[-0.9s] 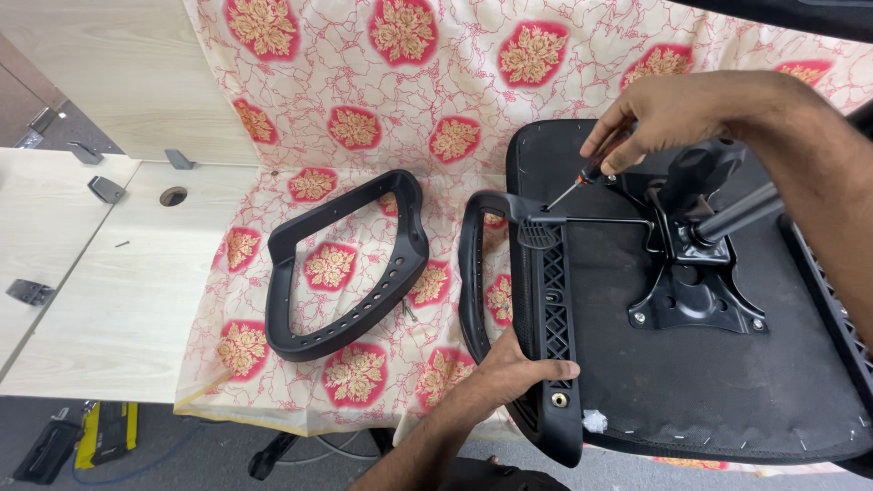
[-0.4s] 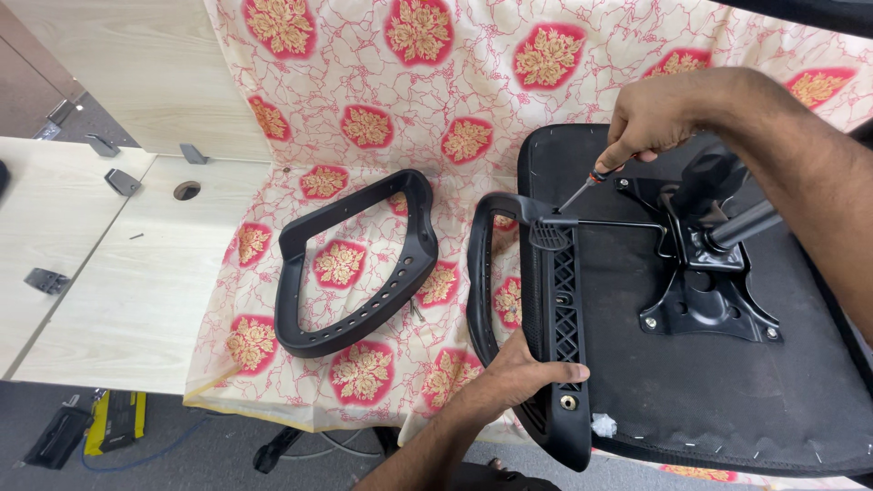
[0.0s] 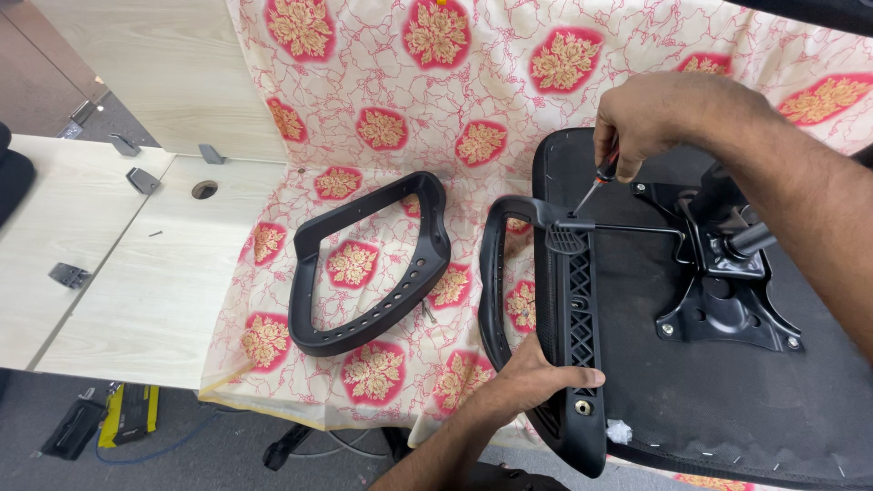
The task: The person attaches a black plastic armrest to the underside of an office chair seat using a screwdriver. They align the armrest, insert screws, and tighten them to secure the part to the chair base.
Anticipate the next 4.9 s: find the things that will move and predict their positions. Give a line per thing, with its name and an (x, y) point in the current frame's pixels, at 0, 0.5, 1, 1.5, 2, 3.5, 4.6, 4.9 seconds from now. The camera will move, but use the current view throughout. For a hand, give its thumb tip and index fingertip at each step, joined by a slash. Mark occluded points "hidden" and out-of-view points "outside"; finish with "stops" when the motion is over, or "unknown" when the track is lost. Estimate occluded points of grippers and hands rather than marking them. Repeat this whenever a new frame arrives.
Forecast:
red and black screwdriver: (603, 175) (589, 199) (596, 177) (584, 207) (606, 173) (611, 180) (614, 179) (607, 184)
right hand: (630, 182)/(606, 164) (655, 88)/(642, 108) (634, 88)/(629, 120) (676, 102)/(635, 117) (647, 76)/(636, 111) (659, 93)/(647, 126) (621, 135)/(643, 163) (612, 174)/(605, 170)

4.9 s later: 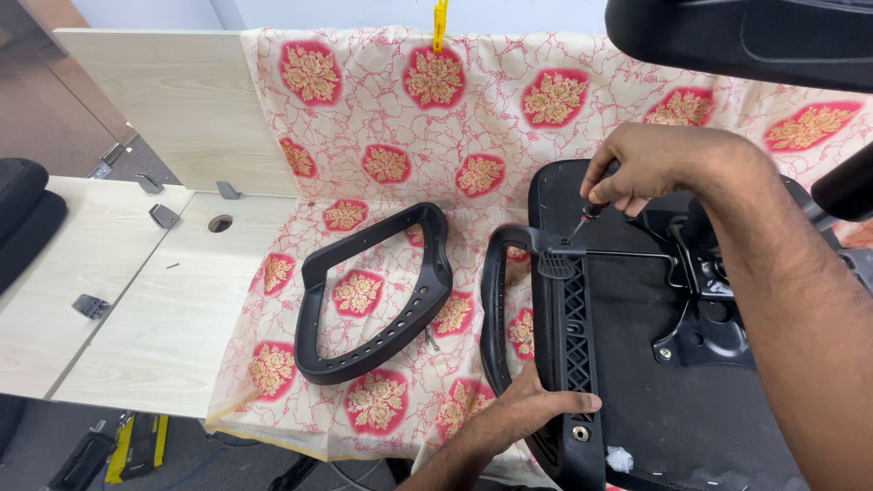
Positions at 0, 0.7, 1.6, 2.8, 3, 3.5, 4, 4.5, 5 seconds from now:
red and black screwdriver: (591, 210) (599, 212) (589, 189) (593, 175) (588, 177) (573, 165) (600, 182) (597, 169) (597, 180)
left hand: (591, 404)/(560, 360) (554, 353)/(504, 356) (590, 216)/(581, 205) (595, 176)/(595, 111) (601, 172)/(597, 107) (587, 172)/(569, 115) (607, 177)/(614, 124) (611, 175)/(611, 121) (608, 177)/(616, 117)
right hand: (594, 201)/(589, 197) (604, 201)/(638, 213) (593, 160)/(622, 126) (588, 141)/(608, 115) (588, 141)/(606, 124) (569, 146)/(571, 118) (606, 142)/(624, 137) (608, 143)/(610, 128) (601, 149)/(619, 142)

